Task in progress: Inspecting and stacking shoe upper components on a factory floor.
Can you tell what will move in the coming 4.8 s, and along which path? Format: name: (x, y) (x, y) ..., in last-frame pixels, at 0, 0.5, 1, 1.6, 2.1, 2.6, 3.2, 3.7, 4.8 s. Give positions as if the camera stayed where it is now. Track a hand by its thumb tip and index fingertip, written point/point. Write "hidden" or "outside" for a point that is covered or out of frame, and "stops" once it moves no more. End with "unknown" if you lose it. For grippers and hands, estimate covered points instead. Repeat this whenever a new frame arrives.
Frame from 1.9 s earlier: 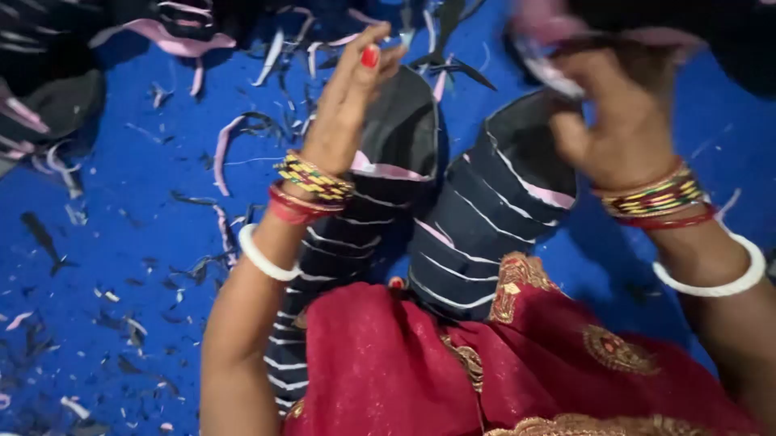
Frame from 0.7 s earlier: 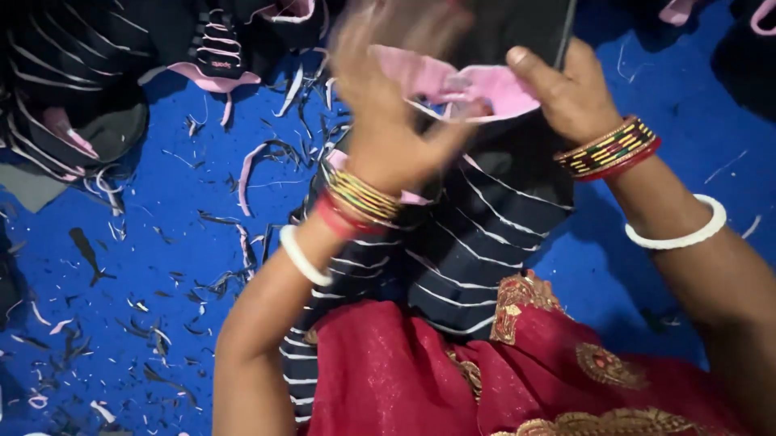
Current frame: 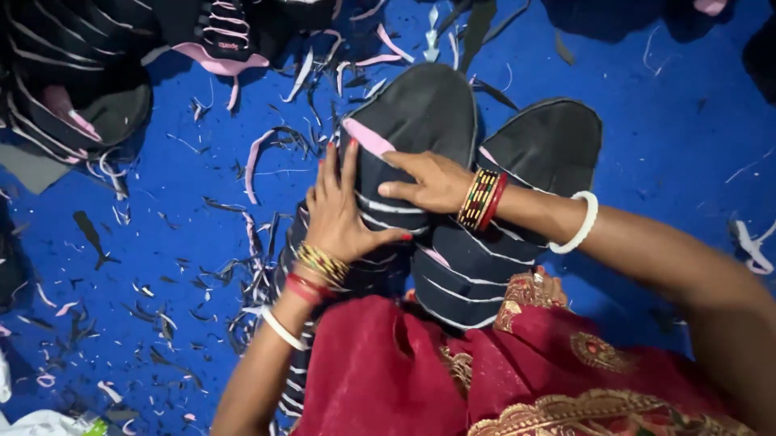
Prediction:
navy shoe upper with pink lining: (410, 139) (401, 173) (401, 173) (401, 173) hidden hidden hidden hidden hidden
navy shoe upper with pink lining: hidden hidden hidden (398, 77) (415, 134) (426, 137) hidden hidden hidden
navy shoe upper with pink lining: hidden hidden hidden hidden hidden hidden (327, 91) (345, 106) (395, 99)
left hand: (406, 237)/(348, 143) (419, 245)/(380, 171) (444, 170)/(340, 61) (319, 86)/(321, 62) (421, 210)/(380, 124) (428, 204)/(390, 123) (320, 98)/(311, 74) (327, 96)/(312, 85) (403, 145)/(395, 121)
right hand: (386, 189)/(388, 158) (408, 25)/outside outside (405, 157)/(403, 129) (385, 181)/(380, 151) unknown

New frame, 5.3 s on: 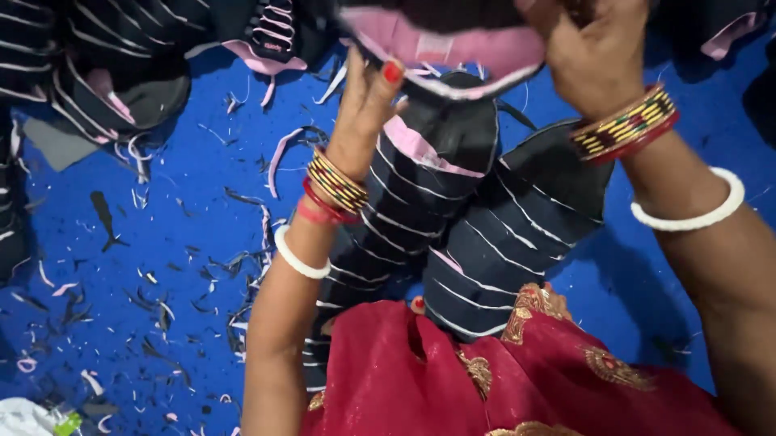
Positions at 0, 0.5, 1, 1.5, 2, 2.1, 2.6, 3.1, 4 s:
navy shoe upper with pink lining: (443, 36) (424, 72) (544, 174) (548, 167) (551, 151) (552, 146) (552, 146) hidden hidden
navy shoe upper with pink lining: hidden hidden hidden hidden (380, 114) (393, 119) (667, 91) (566, 165) (581, 123)
navy shoe upper with pink lining: hidden hidden hidden hidden hidden hidden hidden (357, 17) (506, 72)
left hand: (402, 83)/(376, 35) (389, 78)/(391, 68) (342, 82)/(319, 44) (268, 23)/outside (313, 94)/(318, 77) (323, 102)/(335, 88) (351, 29)/(329, 1) (347, 47)/outside (456, 165)/(436, 48)

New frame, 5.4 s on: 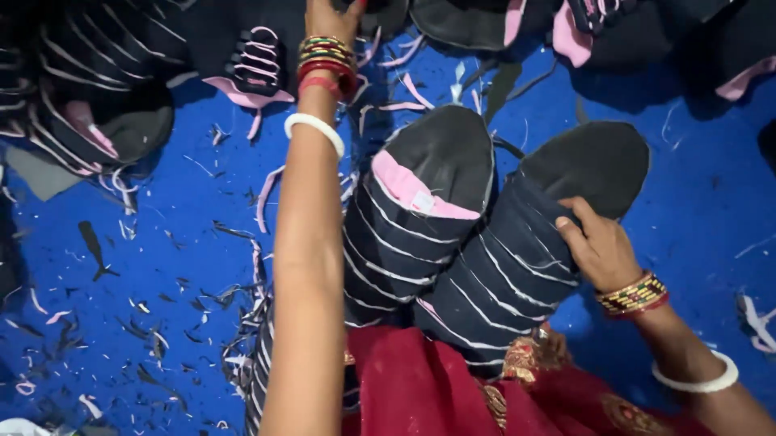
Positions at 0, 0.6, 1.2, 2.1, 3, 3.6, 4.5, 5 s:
navy shoe upper with pink lining: (576, 188) (560, 212) (560, 212) (560, 212) (560, 212) (560, 212) hidden hidden
navy shoe upper with pink lining: (370, 15) (425, 90) (412, 166) hidden hidden (420, 141) (420, 141) hidden
navy shoe upper with pink lining: (252, 61) (252, 61) (242, 74) (426, 116) (416, 146) (500, 118) (571, 144) (571, 144)
left hand: outside (391, 145)/(376, 113) (237, 105)/(161, 55) (358, 140)/(377, 123) (363, 89)/(353, 117) (258, 53)/(284, 62) (391, 137)/(373, 100) (327, 104)/(322, 93)
right hand: (563, 220)/(562, 205) (433, 186)/(435, 136) (385, 212)/(388, 193) (410, 230)/(411, 187) (432, 237)/(404, 207) (455, 148)/(459, 117) unknown

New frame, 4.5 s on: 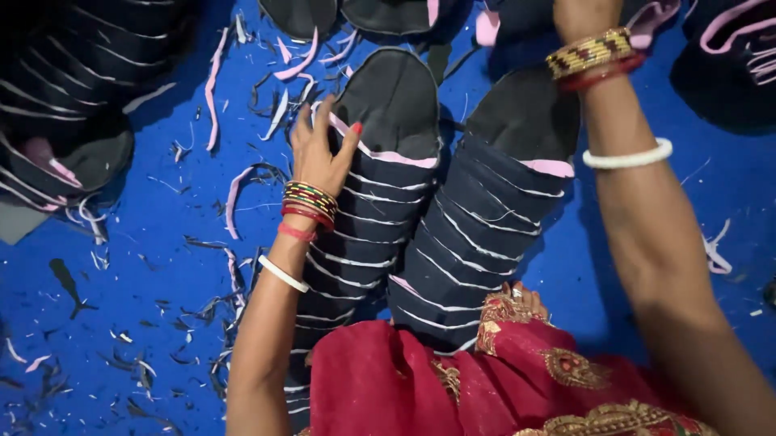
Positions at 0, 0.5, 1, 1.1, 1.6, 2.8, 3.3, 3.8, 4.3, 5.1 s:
navy shoe upper with pink lining: hidden (340, 108) (368, 129) (369, 127) (397, 91) (384, 100) (384, 100) hidden hidden hidden
navy shoe upper with pink lining: hidden hidden hidden hidden hidden outside outside (317, 67) (354, 69) (366, 52)
left hand: (354, 128)/(331, 95) (280, 103)/(278, 95) (309, 98)/(323, 107) (312, 96)/(323, 115) (286, 90)/(304, 82) (353, 134)/(337, 131) (343, 129)/(327, 104) (295, 114)/(306, 118) (285, 92)/(306, 97) (278, 73)/(287, 61)

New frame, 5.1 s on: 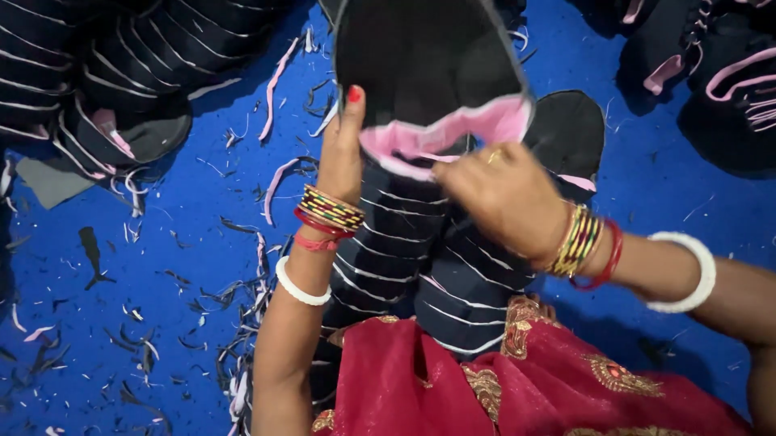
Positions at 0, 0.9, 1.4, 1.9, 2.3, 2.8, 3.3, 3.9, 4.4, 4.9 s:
navy shoe upper with pink lining: (430, 85) (430, 123) stops
navy shoe upper with pink lining: hidden hidden hidden (504, 104) (473, 120) (713, 103) (728, 107) hidden hidden hidden
navy shoe upper with pink lining: hidden hidden (520, 4) (520, 4) (520, 4) (520, 4) (534, 52) (559, 85) (531, 87) (548, 100)
left hand: (349, 91)/(351, 83) (437, 197)/(408, 131) (424, 163)/(403, 117) (426, 150)/(409, 91) (416, 150)/(421, 144) (489, 144)/(493, 89) (467, 120)/(490, 79) (477, 140)/(491, 129) (469, 83)/(464, 94) (475, 69)/(478, 81)
right hand: (455, 194)/(438, 172) outside unknown

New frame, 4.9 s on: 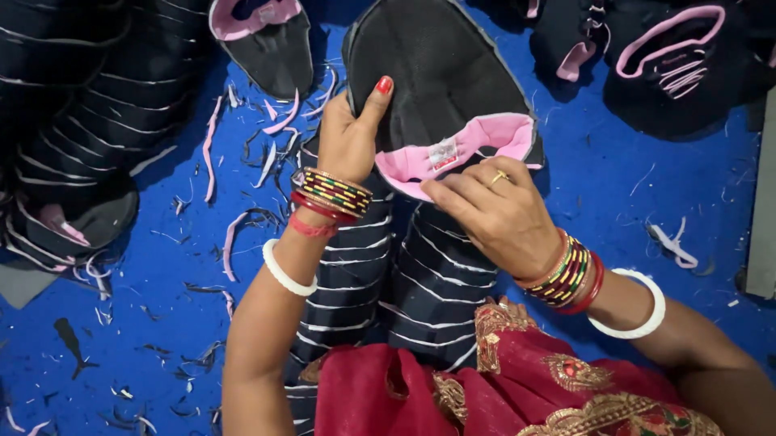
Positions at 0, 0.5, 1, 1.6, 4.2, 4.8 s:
navy shoe upper with pink lining: (443, 103) (516, 128) (505, 100) (505, 100) hidden hidden
navy shoe upper with pink lining: (424, 32) (424, 32) (458, 8) (390, 45) hidden (476, 102)
navy shoe upper with pink lining: (264, 42) (264, 42) (264, 42) (264, 42) (336, 118) (348, 79)
left hand: (388, 84)/(398, 93) (400, 97)/(389, 66) (409, 96)/(428, 77) (358, 133)/(380, 110) (283, 114)/(273, 114) (289, 113)/(280, 101)
right hand: (453, 205)/(428, 182) (490, 173)/(490, 156) (502, 128)/(521, 82) (422, 142)/(412, 125) (380, 66)/(382, 59) (353, 150)/(338, 126)

